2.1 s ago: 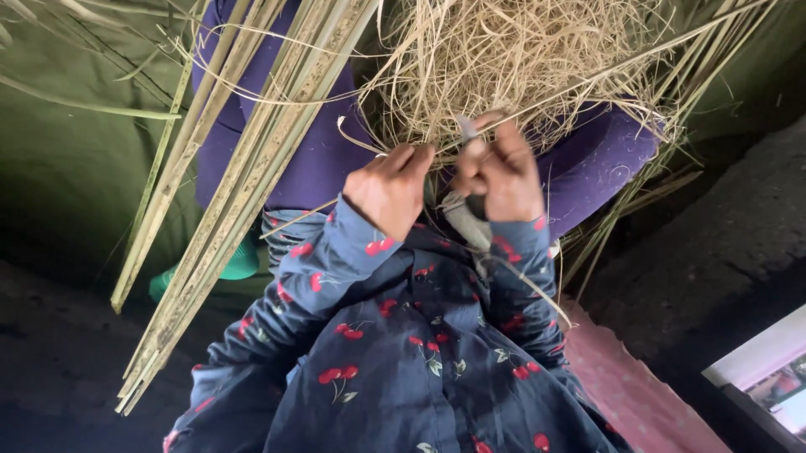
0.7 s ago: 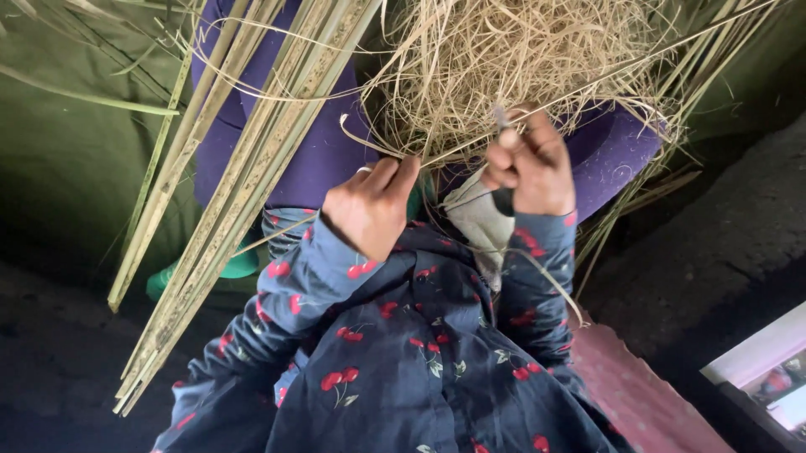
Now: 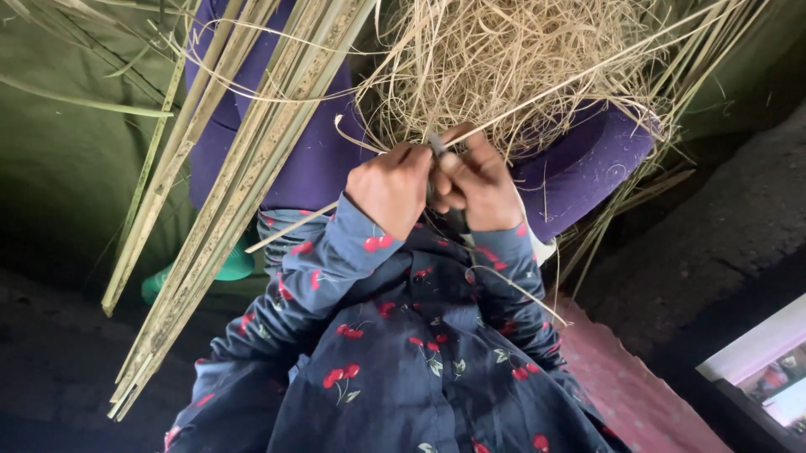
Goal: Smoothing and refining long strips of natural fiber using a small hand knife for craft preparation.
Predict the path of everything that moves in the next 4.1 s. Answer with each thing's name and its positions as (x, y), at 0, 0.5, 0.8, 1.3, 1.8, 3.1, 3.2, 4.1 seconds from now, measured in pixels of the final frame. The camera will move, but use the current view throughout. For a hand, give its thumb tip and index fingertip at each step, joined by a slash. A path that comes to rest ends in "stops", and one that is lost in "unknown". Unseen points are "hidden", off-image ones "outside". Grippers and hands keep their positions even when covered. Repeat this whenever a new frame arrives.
long pale fiber strip: (504, 116) (485, 128) (483, 130) (503, 117) (473, 150) (489, 144) (478, 142) (462, 157)
small black-handled knife: (440, 160) (502, 137) (573, 127) (432, 169) (561, 143) (547, 136) (521, 139) (477, 161)
left hand: (417, 154)/(419, 171) (396, 169)/(409, 172) (362, 178)/(369, 193) (415, 154)/(417, 170) (371, 187)/(373, 208) (376, 199)/(387, 196) (393, 184)/(397, 184) (433, 175)/(434, 188)
right hand: (448, 157)/(441, 142) (511, 127)/(509, 110) (583, 102)/(586, 84) (436, 169)/(427, 147) (565, 119)/(561, 103) (544, 131)/(543, 116) (524, 129)/(523, 116) (474, 160)/(466, 140)

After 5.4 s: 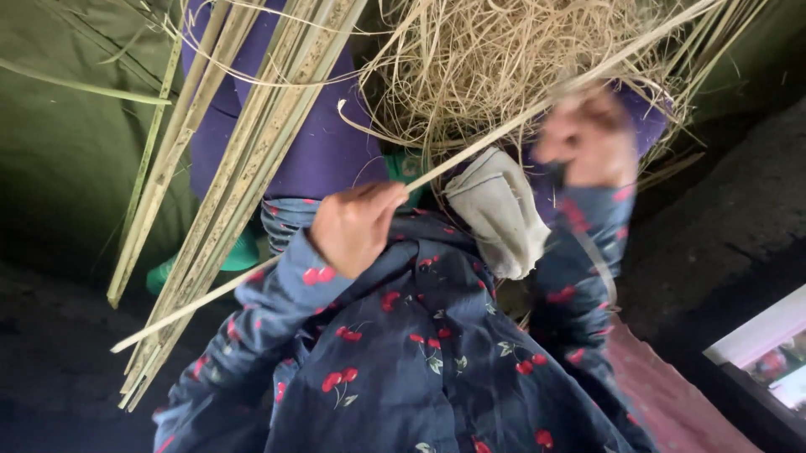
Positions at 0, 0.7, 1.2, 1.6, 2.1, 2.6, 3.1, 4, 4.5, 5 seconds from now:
long pale fiber strip: (451, 162) (477, 134) (458, 159) (462, 146) (464, 148) (439, 172) (456, 161) (454, 157) (455, 162) (438, 176)
small black-handled knife: (562, 131) (454, 161) (581, 123) (541, 136) (511, 146) (602, 129) (475, 163) (501, 151) (482, 156) (587, 132)
left hand: (399, 192)/(408, 200) (439, 157)/(446, 154) (404, 183)/(422, 174) (436, 162)/(433, 156) (437, 156)/(442, 156) (411, 182)/(406, 197) (447, 168)/(442, 176) (431, 174)/(425, 189) (437, 178)/(436, 186) (378, 201)/(388, 214)
right hand: (568, 119)/(561, 101) (458, 158)/(446, 135) (582, 110)/(575, 90) (545, 115)/(541, 94) (514, 137)/(507, 115) (611, 99)/(592, 78) (474, 162)/(467, 147) (520, 129)/(517, 108) (480, 158)/(472, 141) (599, 109)/(604, 84)

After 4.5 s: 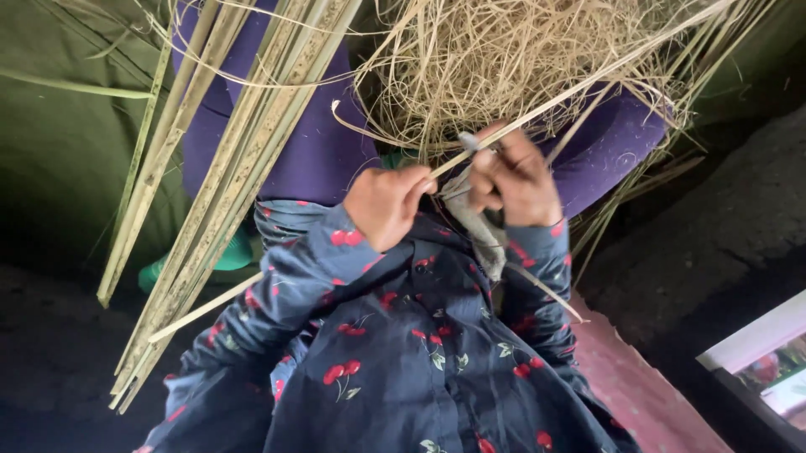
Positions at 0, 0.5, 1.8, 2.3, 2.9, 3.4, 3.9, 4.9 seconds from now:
long pale fiber strip: (451, 164) (434, 179) (440, 166) (468, 177) (437, 196) (465, 153) (452, 169) (444, 180)
small black-handled knife: (479, 159) (586, 135) (464, 172) (466, 193) (594, 137) (493, 161) (536, 149) (575, 144)
left hand: (433, 180)/(432, 188) (372, 204)/(383, 216) (443, 165)/(446, 179) (449, 182)/(450, 207) (409, 208)/(401, 233) (445, 160)/(450, 160) (431, 169)/(435, 170) (439, 186)/(430, 184)
right hand: (477, 161)/(469, 143) (599, 111)/(605, 87) (475, 169)/(462, 146) (463, 191)/(452, 168) (593, 130)/(587, 113) (492, 159)/(486, 136) (543, 132)/(540, 115) (579, 126)/(581, 102)

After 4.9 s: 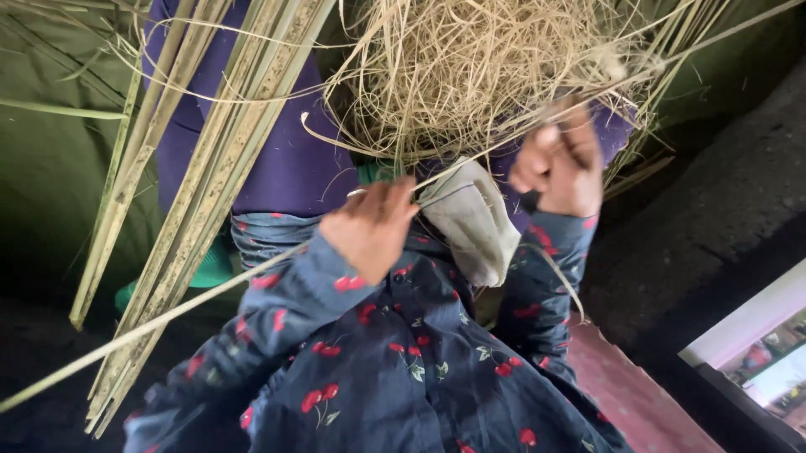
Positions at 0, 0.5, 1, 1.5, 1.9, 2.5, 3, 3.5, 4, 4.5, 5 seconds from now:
long pale fiber strip: (419, 185) (423, 173) (445, 193) (382, 200) (408, 169) (386, 184) (388, 192) (382, 198) (368, 204) (382, 211) (358, 199)
small black-handled knife: (544, 145) (498, 149) (638, 124) (553, 132) (457, 159) (492, 153) (484, 153) (538, 123) (580, 132) (568, 128) (504, 146)
left hand: (413, 191)/(406, 189) (441, 150)/(452, 161) (421, 207)/(436, 180) (371, 194)/(369, 212) (442, 154)/(439, 167) (392, 168)/(394, 179) (398, 175)/(400, 177) (380, 185)/(382, 190) (379, 194)/(369, 217) (382, 204)/(405, 185) (413, 167)/(410, 171)
right hand: (547, 128)/(547, 104) (499, 146)/(491, 132) (650, 110)/(638, 101) (553, 115)/(553, 112) (459, 163)/(453, 144) (498, 138)/(485, 114) (485, 145)/(478, 131) (546, 110)/(540, 89) (603, 97)/(585, 92) (594, 96)/(586, 86) (548, 81)/(516, 67)

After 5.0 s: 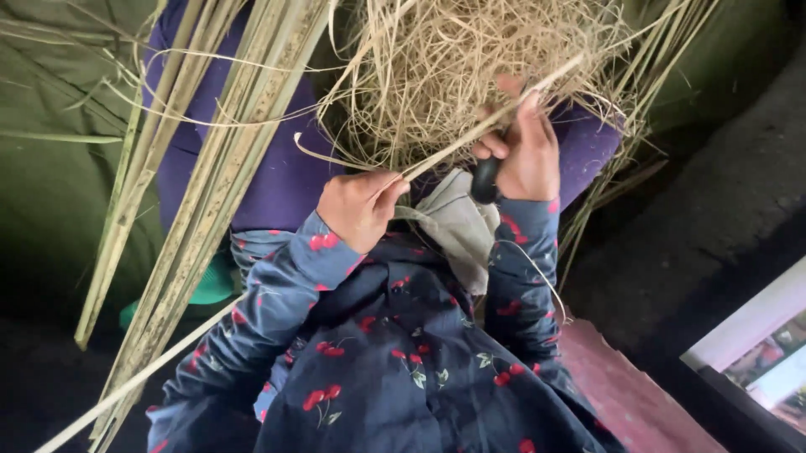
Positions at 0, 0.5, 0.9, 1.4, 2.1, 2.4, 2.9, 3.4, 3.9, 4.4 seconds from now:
long pale fiber strip: (353, 213) (345, 218) (368, 183) (365, 199) (346, 224) (369, 201) (354, 227) (352, 223) (363, 244) (377, 209)
small black-handled knife: (494, 157) (567, 133) (461, 157) (425, 177) (557, 129) (469, 162) (507, 143) (487, 138) (538, 151) (464, 170)
left hand: (405, 181)/(403, 184) (363, 211)/(380, 213) (399, 169)/(403, 167) (386, 182)/(394, 190) (346, 219)/(359, 233) (429, 169)/(426, 180) (409, 190)/(408, 207) (407, 188)/(401, 200) (401, 221)/(414, 210) (422, 175)/(421, 179)
right hand: (533, 94)/(502, 81) (583, 89)/(588, 71) (465, 152)/(455, 140) (429, 162)/(417, 146) (574, 92)/(554, 92) (476, 145)/(469, 128) (506, 129)/(496, 110) (526, 92)/(483, 101) (587, 83)/(550, 93) (472, 150)/(456, 140)

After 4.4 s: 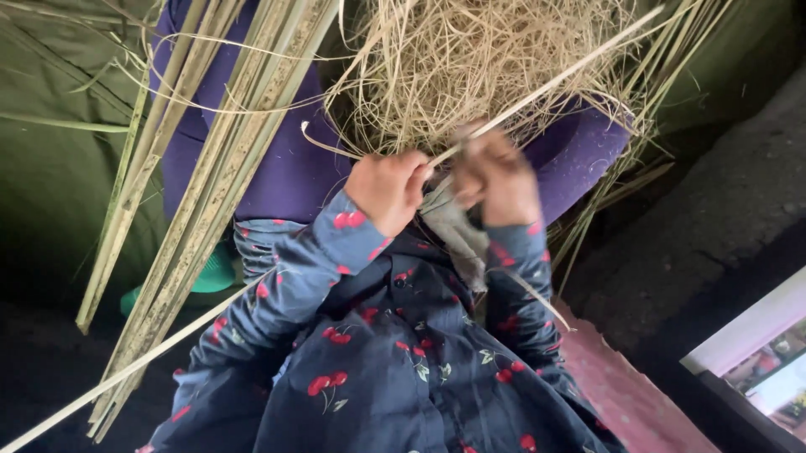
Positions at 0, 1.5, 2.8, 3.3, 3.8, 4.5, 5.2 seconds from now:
long pale fiber strip: (378, 201) (386, 202) (347, 198) (342, 172) (366, 183) (322, 248) (310, 240)
small black-handled knife: (467, 164) (430, 174) (469, 175) (488, 171) (455, 170) (522, 160) (350, 212)
left hand: (424, 168)/(423, 171) (417, 172)/(417, 177) (382, 184)/(390, 164) (386, 140)/(397, 134) (419, 163)/(420, 164) (378, 218)/(390, 225) (324, 233)/(342, 217)
right hand: (475, 143)/(460, 132) (449, 158)/(435, 148) (481, 154)/(472, 121) (471, 169)/(463, 154) (470, 166)/(449, 145) (529, 142)/(520, 121) (369, 217)/(360, 196)

